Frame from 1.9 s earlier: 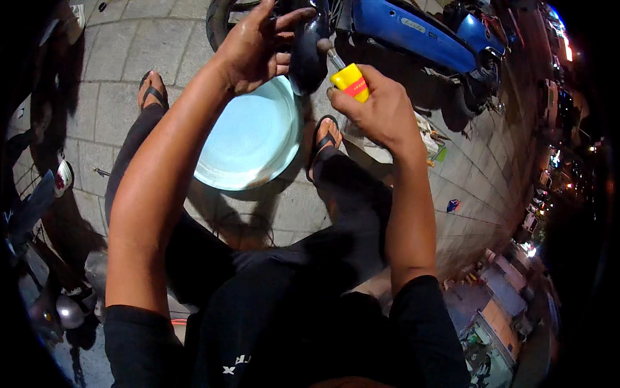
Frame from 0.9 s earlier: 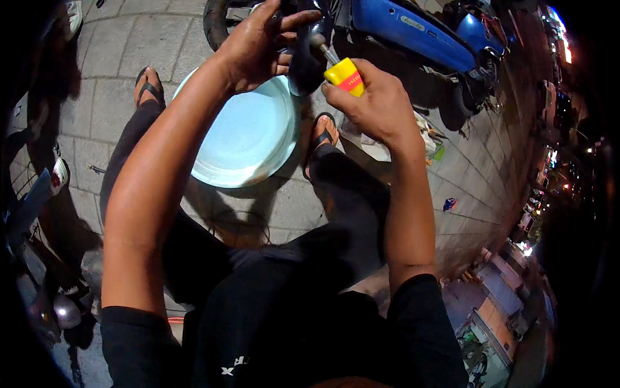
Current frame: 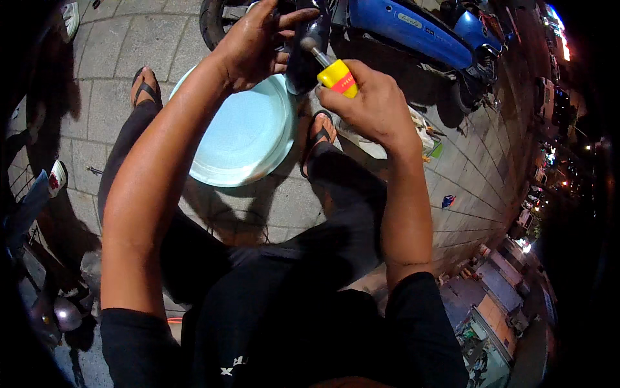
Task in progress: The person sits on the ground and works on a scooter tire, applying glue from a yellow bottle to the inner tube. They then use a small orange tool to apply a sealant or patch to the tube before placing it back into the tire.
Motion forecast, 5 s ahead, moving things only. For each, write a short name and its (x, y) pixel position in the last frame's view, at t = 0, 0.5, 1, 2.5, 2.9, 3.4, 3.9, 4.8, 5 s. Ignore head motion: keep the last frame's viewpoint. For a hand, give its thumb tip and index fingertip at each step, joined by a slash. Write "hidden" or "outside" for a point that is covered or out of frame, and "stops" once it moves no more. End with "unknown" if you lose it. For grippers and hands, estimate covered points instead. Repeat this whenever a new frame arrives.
yellow rotary grinding tool: (339, 81) (347, 86) (339, 79) (349, 84) (336, 80) (340, 81) (346, 93) (343, 91) (335, 86)
left hand: outside/(321, 17) outside/(316, 19) outside/(314, 20) outside/(321, 19) outside/(322, 25) (287, 2)/(321, 34) outside/(317, 27) outside/(315, 16) (288, 3)/(317, 19)
right hand: (326, 94)/(343, 78) (329, 94)/(346, 80) (327, 94)/(344, 77) (332, 93)/(347, 80) (323, 90)/(342, 77) (326, 94)/(345, 81) (330, 106)/(349, 93) (326, 102)/(345, 88) (318, 96)/(339, 83)

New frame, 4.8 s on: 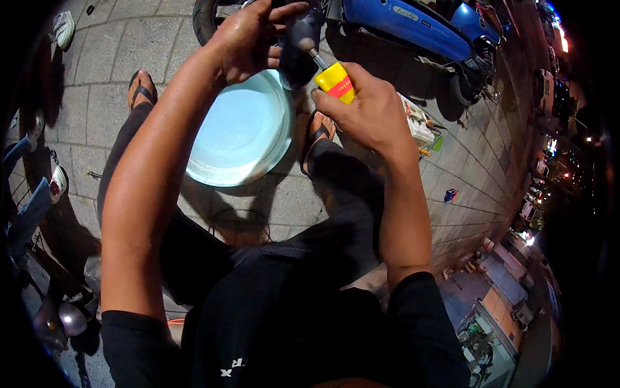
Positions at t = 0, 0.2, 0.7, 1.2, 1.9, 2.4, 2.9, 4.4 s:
yellow rotary grinding tool: (337, 84) (328, 80) (324, 76) (336, 93) (320, 74) (341, 92) (331, 74) (335, 69)
left hand: outside/(305, 11) outside/(308, 13) outside/(307, 16) outside/(311, 12) outside/(310, 18) outside/(311, 14) outside/(318, 21) outside/(315, 17)
right hand: (319, 96)/(339, 82) (311, 91)/(333, 76) (310, 89)/(333, 75) (320, 102)/(341, 88) (307, 88)/(331, 75) (323, 103)/(346, 89) (317, 85)/(341, 75) (317, 80)/(337, 67)

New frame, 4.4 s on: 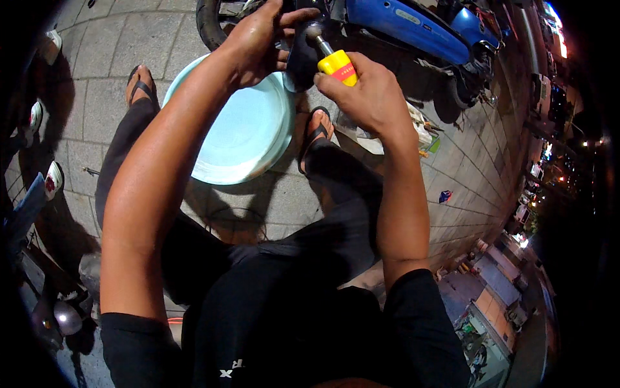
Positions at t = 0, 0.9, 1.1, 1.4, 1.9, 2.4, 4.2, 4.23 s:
yellow rotary grinding tool: (339, 70) (343, 80) (332, 72) (344, 86) (336, 84) (333, 84) (328, 68) (325, 69)
right hand: (322, 80)/(341, 68) (325, 90)/(345, 79) (317, 84)/(338, 73) (326, 93)/(345, 86) (318, 94)/(340, 83) (318, 96)/(336, 84) (311, 79)/(333, 69) (310, 79)/(332, 69)

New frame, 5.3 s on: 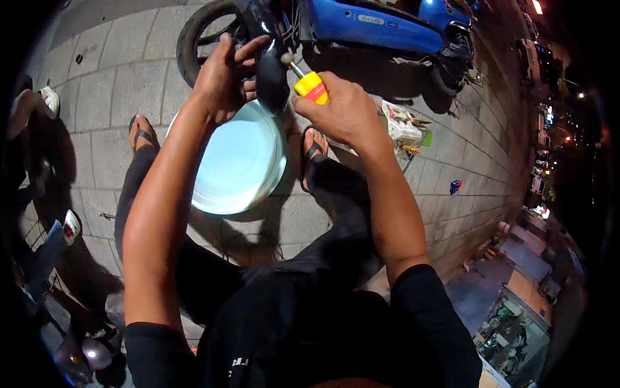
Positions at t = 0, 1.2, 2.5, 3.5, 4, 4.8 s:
yellow rotary grinding tool: (313, 90) (377, 81) (428, 140) stops
black inner tube: (272, 70) (267, 60) (268, 65) (257, 64) stops
left hand: (228, 34)/(268, 40) (222, 34)/(254, 38) (221, 27)/(241, 36) (106, 219)/(119, 211) (228, 271)/(225, 266) (205, 294)/(188, 286)
right hand: (298, 103)/(320, 91) (366, 56)/(362, 67) (431, 137)/(436, 131) (367, 189)/(364, 185) (373, 210)/(367, 207) (346, 184)/(340, 181)

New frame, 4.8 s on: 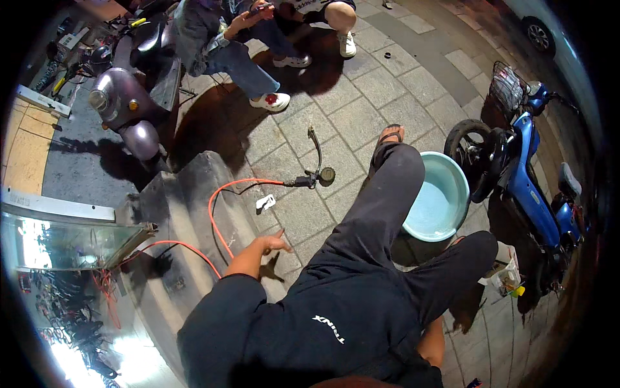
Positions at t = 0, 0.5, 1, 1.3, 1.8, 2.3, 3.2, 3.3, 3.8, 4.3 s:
left hand: (293, 249)/(283, 233) (383, 140)/(392, 154) (376, 139)/(374, 138) (370, 158)/(367, 151) (370, 173)/(379, 165) (386, 144)/(383, 144) (414, 96)/(413, 80) (453, 112)/(454, 96) (470, 199)/(481, 186) (475, 206)/(484, 192)
right hand: (454, 288)/(447, 288) (481, 268)/(472, 259) (462, 256)/(454, 258) (456, 267)/(447, 267) (473, 269)/(471, 267) (471, 267)/(464, 259) (474, 259)/(478, 262) (480, 257)/(482, 262) (465, 264)/(465, 272) (478, 258)/(479, 266)

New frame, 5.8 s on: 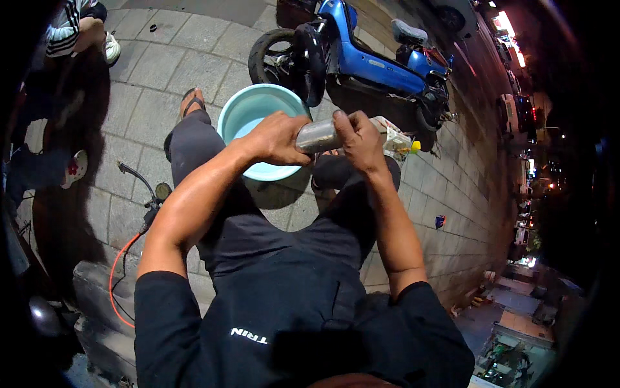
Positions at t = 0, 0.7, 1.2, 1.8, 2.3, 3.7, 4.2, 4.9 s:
small translucent plastic jar: (316, 137) (311, 144) (313, 143) (306, 136) (301, 140) (303, 134) (306, 138) (294, 141)
white jar lid: (343, 131) (342, 144) (376, 149) hidden hidden (361, 174) (365, 166) (359, 168)
left hand: (306, 159)/(307, 133) (310, 170)/(313, 145) (310, 173)/(325, 141) (315, 157)/(329, 125) (297, 147)/(319, 125) (307, 161)/(321, 122) (302, 166)/(322, 126) (316, 141)/(315, 132)
right hand: (335, 114)/(342, 128) (340, 152)/(340, 141) (373, 166)/(380, 140) (349, 172)/(338, 150) (328, 174)/(320, 158) (373, 148)/(356, 143) (378, 139)/(362, 135) (366, 144)/(351, 142)

